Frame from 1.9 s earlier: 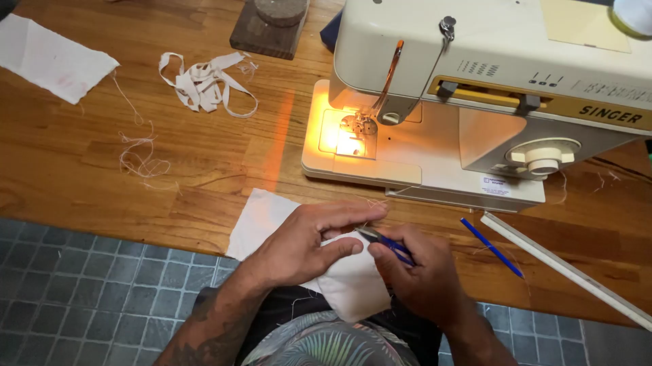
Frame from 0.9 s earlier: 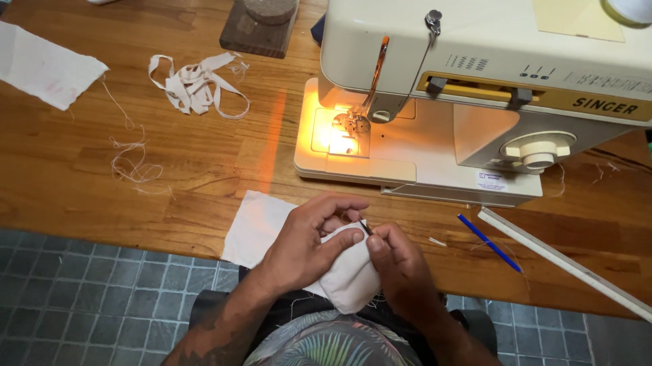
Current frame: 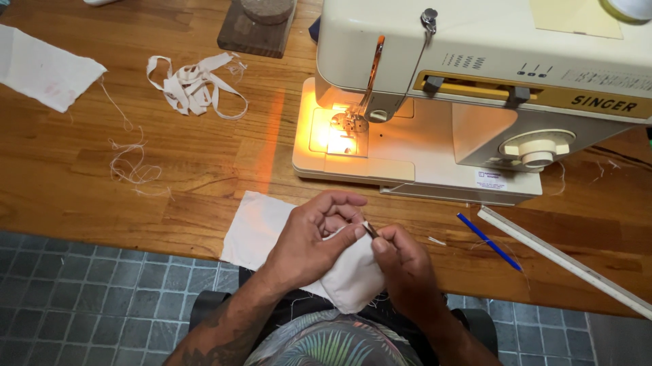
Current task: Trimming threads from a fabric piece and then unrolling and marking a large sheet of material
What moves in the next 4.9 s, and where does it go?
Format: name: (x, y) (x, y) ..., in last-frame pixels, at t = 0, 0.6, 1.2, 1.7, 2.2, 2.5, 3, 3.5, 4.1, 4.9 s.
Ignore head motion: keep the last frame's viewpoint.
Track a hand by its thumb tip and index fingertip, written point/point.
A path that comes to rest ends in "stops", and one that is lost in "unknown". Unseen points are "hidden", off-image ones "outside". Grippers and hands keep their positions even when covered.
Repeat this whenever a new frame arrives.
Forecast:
white rectangular fabric strip: (328, 270) (328, 271) (328, 271) (328, 272) (324, 254) (321, 254) (336, 251) (377, 258) (391, 259) (381, 242)
blue thread snips: (375, 235) (375, 236) (379, 239) (383, 236) (399, 243) (410, 246) (446, 254) (500, 252) (515, 249) (498, 257)
left hand: (363, 228)/(364, 204) (361, 227)/(361, 205) (360, 227)/(360, 204) (360, 228)/(362, 204) (344, 200)/(342, 190) (327, 192)/(341, 183) (316, 241)/(307, 230) (284, 263)/(293, 241) (302, 266)/(301, 259) (285, 230)/(296, 205)
right hand: (378, 242)/(376, 256) (376, 242)/(376, 259) (374, 244)/(374, 258) (380, 238)/(382, 260) (375, 246)/(381, 255) (385, 246)/(388, 250) (428, 244)/(428, 241) (481, 244)/(485, 239) (494, 241)/(498, 243) (482, 249)/(486, 246)

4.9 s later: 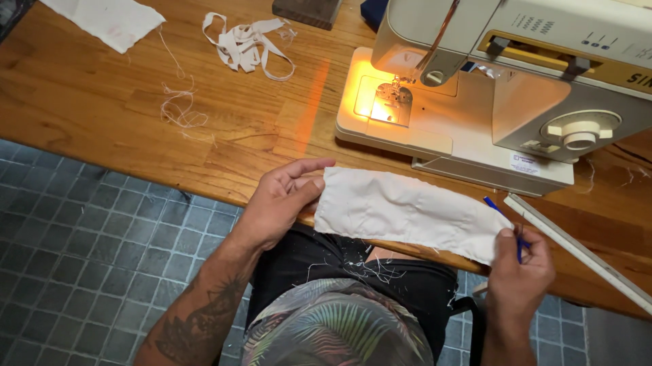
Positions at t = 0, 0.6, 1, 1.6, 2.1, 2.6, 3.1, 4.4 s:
white rectangular fabric strip: (410, 211) (401, 213) (405, 222) (410, 229) (407, 234) (390, 223) (383, 215) (294, 159)
blue thread snips: (520, 242) (497, 229) (476, 217) (501, 231) (500, 232) (488, 236) (487, 231) (357, 276)
left hand: (325, 183)/(335, 164) (349, 205)/(351, 151) (380, 227)/(390, 188) (362, 205)/(367, 197) (344, 191)/(370, 186) (358, 199)/(358, 196) (350, 187)/(351, 185) (256, 83)/(258, 81)
right hand: (506, 233)/(509, 231) (483, 215)/(471, 201) (428, 187)/(429, 185) (460, 199)/(461, 195) (464, 198)/(459, 197) (455, 206)/(453, 202) (452, 201)/(442, 193) (341, 250)/(336, 237)

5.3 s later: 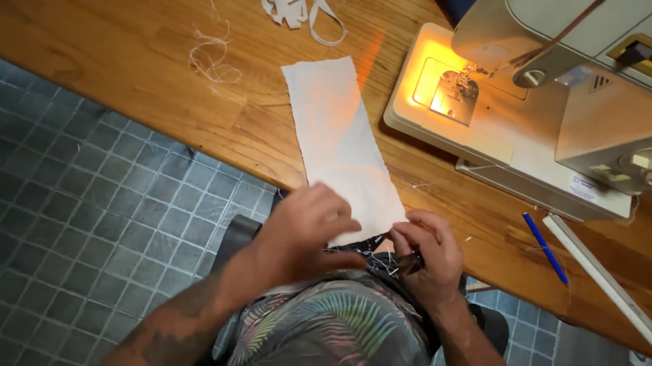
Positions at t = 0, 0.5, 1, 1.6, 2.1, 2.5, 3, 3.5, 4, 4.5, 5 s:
white rectangular fabric strip: (340, 147) (342, 148) (351, 158) (359, 168) (361, 171) (361, 170) (367, 177) (382, 191) (395, 241) (401, 254) (402, 261)
blue thread snips: (410, 264) (413, 274) (420, 266) (430, 276) (435, 279) (434, 279) (447, 281) (475, 285) (483, 286) (524, 273) (531, 278)
left hand: (371, 265)/(356, 228) (351, 230)/(347, 237) (385, 234)/(388, 237) (391, 246)/(393, 246) (413, 267)/(409, 254) (413, 259)/(415, 258) (415, 268)/(417, 276) (447, 254)/(456, 229) (474, 229)/(465, 226) (446, 244)/(451, 229) (443, 233)/(438, 226)
right hand: (395, 233)/(399, 224) (397, 239)/(405, 234) (386, 245)/(389, 241) (404, 251)/(404, 259) (405, 257)/(403, 261) (405, 260)/(401, 264) (419, 259)/(411, 252) (437, 267)/(424, 246) (442, 265)/(439, 259) (482, 238)/(474, 231) (489, 245)/(482, 239)

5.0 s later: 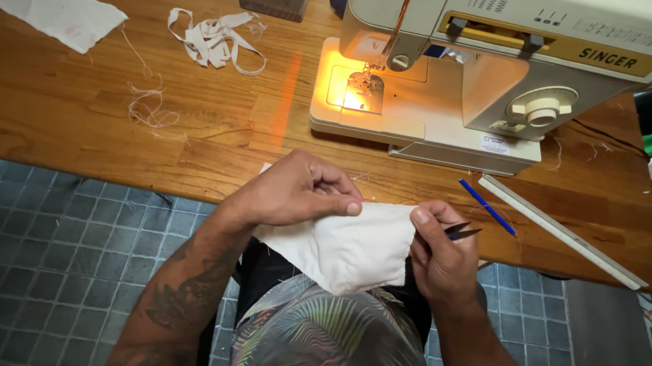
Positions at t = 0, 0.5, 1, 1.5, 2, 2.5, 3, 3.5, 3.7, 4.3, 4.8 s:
white rectangular fabric strip: (341, 244) (338, 238) (339, 216) (356, 193) (366, 191) (363, 196) (360, 192) (373, 196) (371, 194) (328, 175) (326, 178)
blue thread snips: (456, 232) (466, 233) (494, 226) (500, 224) (496, 215) (498, 215) (492, 239) (502, 234) (501, 236) hidden hidden
left hand: (361, 208)/(360, 204) (332, 220)/(340, 203) (284, 198)/(278, 191) (254, 143)/(246, 164) (258, 140)/(258, 161) (250, 152)/(253, 172) (286, 124)/(282, 132) (297, 125)/(291, 138) (296, 123)/(290, 137) (328, 82)/(329, 86) (362, 82)/(351, 80)
right hand: (416, 212)/(411, 209) (430, 212)/(426, 218) (459, 203)/(455, 209) (480, 195)/(475, 200) (489, 187)/(491, 191) (487, 186)/(489, 191) (479, 216)/(476, 222) (486, 212)/(485, 214) (484, 214)/(484, 215) (382, 271)/(387, 272) (349, 271)/(352, 274)

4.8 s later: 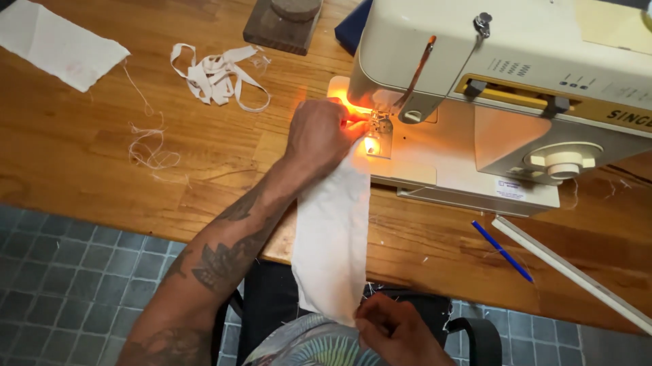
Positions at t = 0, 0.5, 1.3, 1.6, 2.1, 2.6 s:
white rectangular fabric strip: (332, 224) (328, 222) (315, 219) (310, 223) (306, 223) (313, 235)
white thread spool: hidden (650, 17) hidden hidden hidden (472, 241)
left hand: (370, 125)/(359, 121) (342, 129)/(337, 126) (345, 119)/(336, 123) (336, 108)/(331, 117) (324, 102)/(319, 112) (334, 119)/(332, 104)
right hand: (357, 322)/(360, 326) (376, 265)/(375, 270) (334, 156)/(366, 158) (308, 176)/(356, 160) (315, 167)/(341, 126) (464, 252)/(517, 260)

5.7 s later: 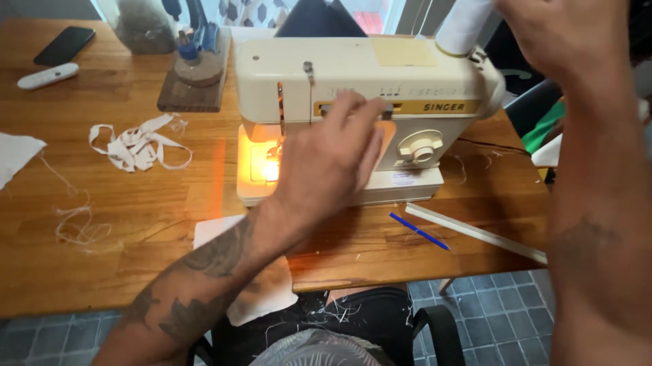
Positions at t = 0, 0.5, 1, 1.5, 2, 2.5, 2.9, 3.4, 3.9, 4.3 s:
white rectangular fabric strip: (255, 280) (255, 280) (250, 268) (245, 269) (283, 260) (301, 264) (304, 259) (293, 274) (287, 289) (297, 289)
blue thread snips: hidden (491, 178) (468, 194) stops
left hand: (383, 131)/(380, 105) (283, 242)/(280, 236) (259, 298)/(251, 273) (196, 244)/(199, 247) (180, 235)/(189, 241) (194, 243)/(202, 249) (208, 241)/(215, 250) (237, 247)/(247, 254) (264, 256)/(279, 264) (276, 267)/(284, 268)

